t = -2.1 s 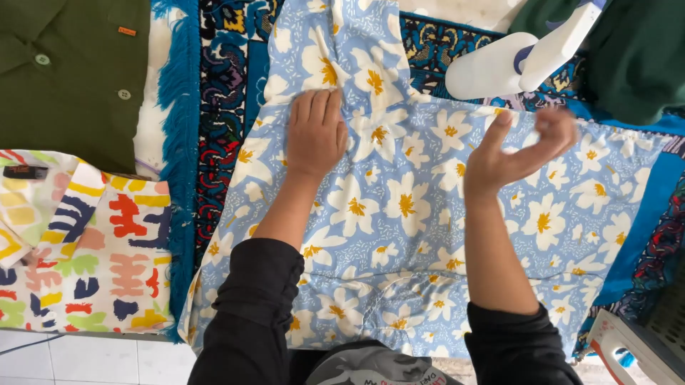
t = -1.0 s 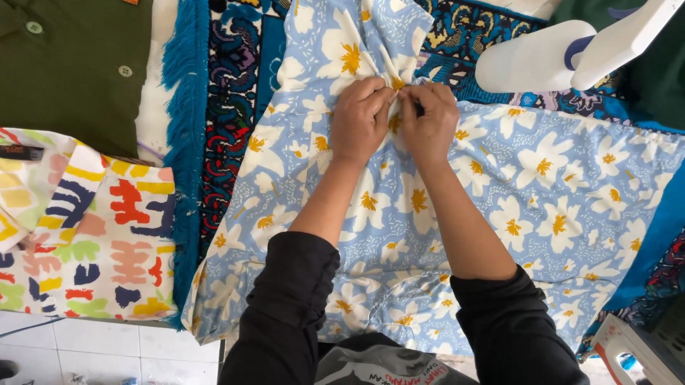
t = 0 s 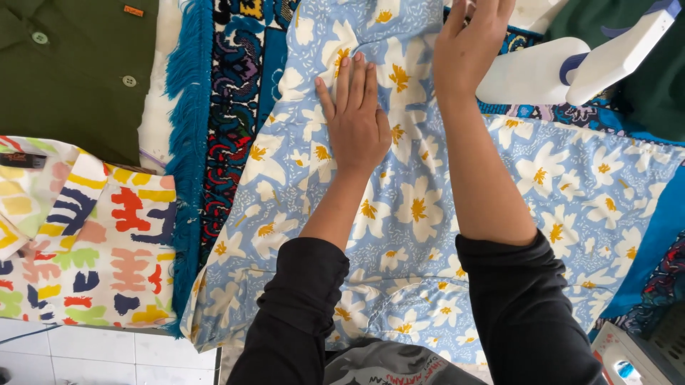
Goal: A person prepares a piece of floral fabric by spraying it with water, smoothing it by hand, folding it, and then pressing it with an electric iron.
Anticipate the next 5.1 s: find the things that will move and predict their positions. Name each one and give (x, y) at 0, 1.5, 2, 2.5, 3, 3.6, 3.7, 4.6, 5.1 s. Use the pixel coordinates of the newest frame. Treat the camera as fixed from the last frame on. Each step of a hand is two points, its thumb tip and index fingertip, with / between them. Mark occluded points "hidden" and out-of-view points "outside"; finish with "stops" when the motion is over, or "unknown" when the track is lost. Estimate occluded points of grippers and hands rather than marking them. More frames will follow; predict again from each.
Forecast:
left hand: (374, 103)/(373, 62) (358, 38)/(363, 0) outside outside outside outside outside outside outside
right hand: outside (418, 61)/(432, 16) (417, 56)/(455, 11) (421, 48)/(463, 6) (425, 49)/(478, 14) (435, 51)/(464, 11) (433, 51)/(461, 12) (428, 22)/outside (378, 63)/(413, 12)

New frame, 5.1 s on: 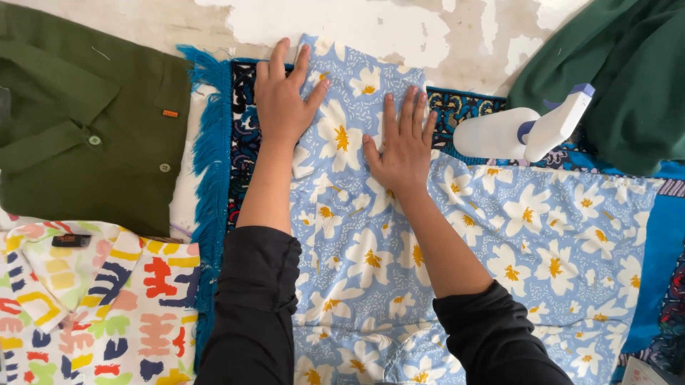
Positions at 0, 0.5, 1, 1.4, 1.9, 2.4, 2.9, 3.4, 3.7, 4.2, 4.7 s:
left hand: (325, 77)/(307, 46) (359, 128)/(347, 92) (331, 110)/(320, 72) (320, 106)/(315, 68) (301, 276)/(282, 236) (333, 339)/(316, 306) outside outside outside stops
right hand: (367, 133)/(391, 93) (370, 140)/(368, 108) (365, 142)/(368, 103) (430, 240)/(441, 217) (497, 380)/(532, 362) outside/(535, 370) outside outside outside outside outside

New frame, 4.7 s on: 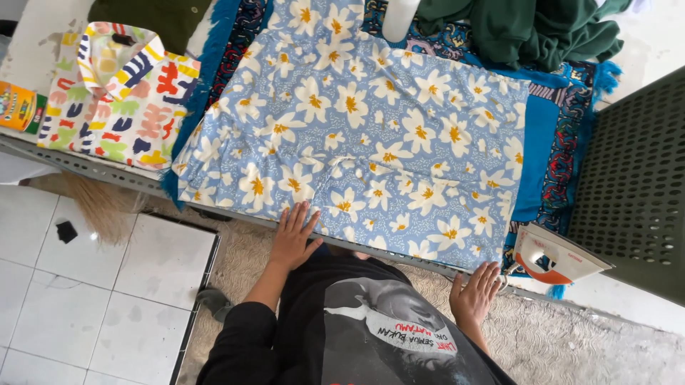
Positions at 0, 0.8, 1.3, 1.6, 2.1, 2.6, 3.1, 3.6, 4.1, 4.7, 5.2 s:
blue floral shirt: (359, 128) (359, 128) (348, 138) (350, 141) (354, 135) (366, 122) (359, 115) (360, 107) (351, 116) (361, 126) (361, 126)
left hand: (323, 240)/(318, 210) (324, 234)/(320, 207) (353, 182)/(356, 159) (369, 126)/(369, 105) (372, 128)/(369, 104) (388, 102)/(374, 85) (539, 89)/(539, 84) (548, 63)/(551, 58) (542, 71)/(542, 69) (423, 81)/(422, 78) (308, 49)/(300, 32)
right hand: (459, 272)/(489, 261) (452, 264)/(477, 254) (508, 135)/(519, 134) (511, 99)/(531, 89) (527, 83)/(541, 76) (536, 76)/(549, 61) (546, 85)/(562, 77) (522, 133)/(532, 142) (511, 172)/(521, 190) (503, 111)/(527, 96) (514, 90)/(528, 76)

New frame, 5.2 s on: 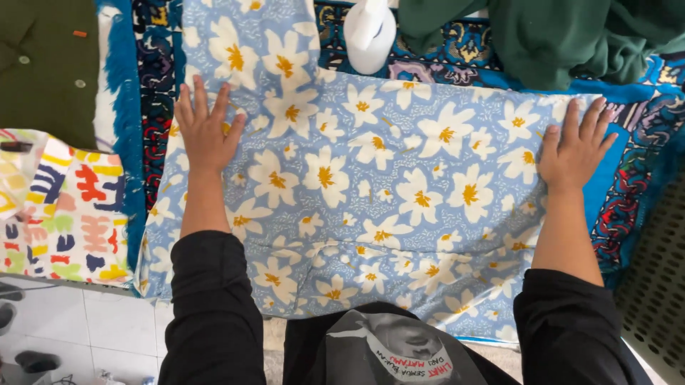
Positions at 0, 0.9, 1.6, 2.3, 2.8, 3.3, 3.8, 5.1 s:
white spray bottle: (369, 32) (369, 32) (369, 32) (369, 32) (361, 24) (303, 134) (321, 331) (352, 343)
left hand: (242, 114)/(227, 84) (315, 302)/(310, 282) (268, 318)/(247, 298) (233, 284)/(225, 264) (191, 144)/(190, 114) (178, 137)/(176, 108) (186, 207)/(165, 180) (336, 333)/(345, 312)
right hand: (553, 126)/(578, 97) (459, 312)/(481, 297) (460, 351)/(490, 341) (424, 240)/(461, 221) (347, 38)/outside (272, 132)/(277, 79) (296, 330)/(296, 322) (326, 371)/(325, 363)

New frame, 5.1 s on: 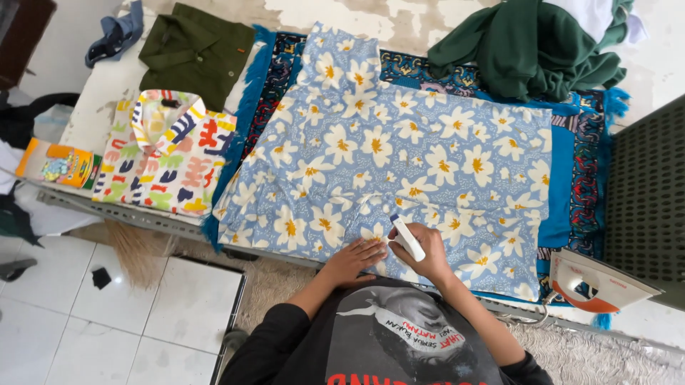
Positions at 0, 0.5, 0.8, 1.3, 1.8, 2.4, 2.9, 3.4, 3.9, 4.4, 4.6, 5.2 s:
white spray bottle: (407, 240) (456, 253) (497, 276) (496, 291) (455, 283) (422, 272) (475, 268) (475, 284) (602, 183) stops
left hand: (379, 278)/(389, 254) (378, 277)/(390, 254) (378, 275)/(390, 253) (378, 273)/(393, 254) (402, 283)/(424, 268) (376, 276)/(387, 258) (323, 259)/(317, 235) (325, 261)/(321, 236) (326, 262)/(320, 236) (329, 266)/(322, 236) (317, 259)/(303, 238) (272, 238)/(273, 244)
right hand: (390, 245)/(390, 236) (445, 243)/(453, 231) (493, 258)/(504, 256) (498, 274)/(505, 273) (442, 278)/(446, 271) (408, 266)/(410, 262) (471, 252)/(481, 248) (472, 267)/(485, 266) (611, 162)/(653, 169) (604, 178)/(663, 198) (520, 250)/(526, 253) (528, 286)/(530, 295)

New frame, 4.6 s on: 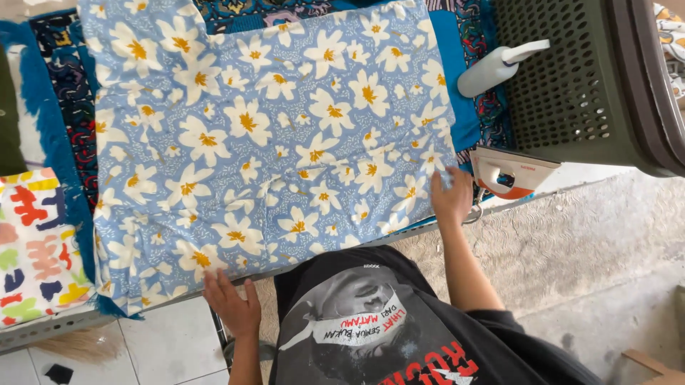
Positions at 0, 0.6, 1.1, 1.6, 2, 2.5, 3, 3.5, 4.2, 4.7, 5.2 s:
blue floral shirt: (265, 141) (265, 143) (267, 141) (271, 145) (275, 140) (269, 134) (260, 135) (260, 127) (237, 132) (229, 143) (227, 145)
white and orange electric iron: (512, 174) (512, 174) (512, 174) (512, 174) (512, 174) (509, 170) (395, 203) (201, 172) (169, 152) (128, 114) (152, 119)
left hand: (245, 281)/(218, 269) (186, 284)/(192, 288) (180, 286)/(187, 287) (145, 299)/(147, 298) (130, 308)/(128, 306) (145, 313)/(129, 322) (101, 272)/(92, 267) (122, 188)/(103, 193) (99, 187)/(105, 194) stops
right hand: (438, 173)/(445, 170) (458, 197)/(461, 205) (468, 204)/(478, 208) (463, 203)/(479, 213) (490, 204)/(526, 210) (501, 180)/(511, 179) (424, 203)/(421, 189) (241, 173)/(229, 156) (204, 154)/(203, 140) (157, 113)/(160, 91) (176, 119)/(192, 96)

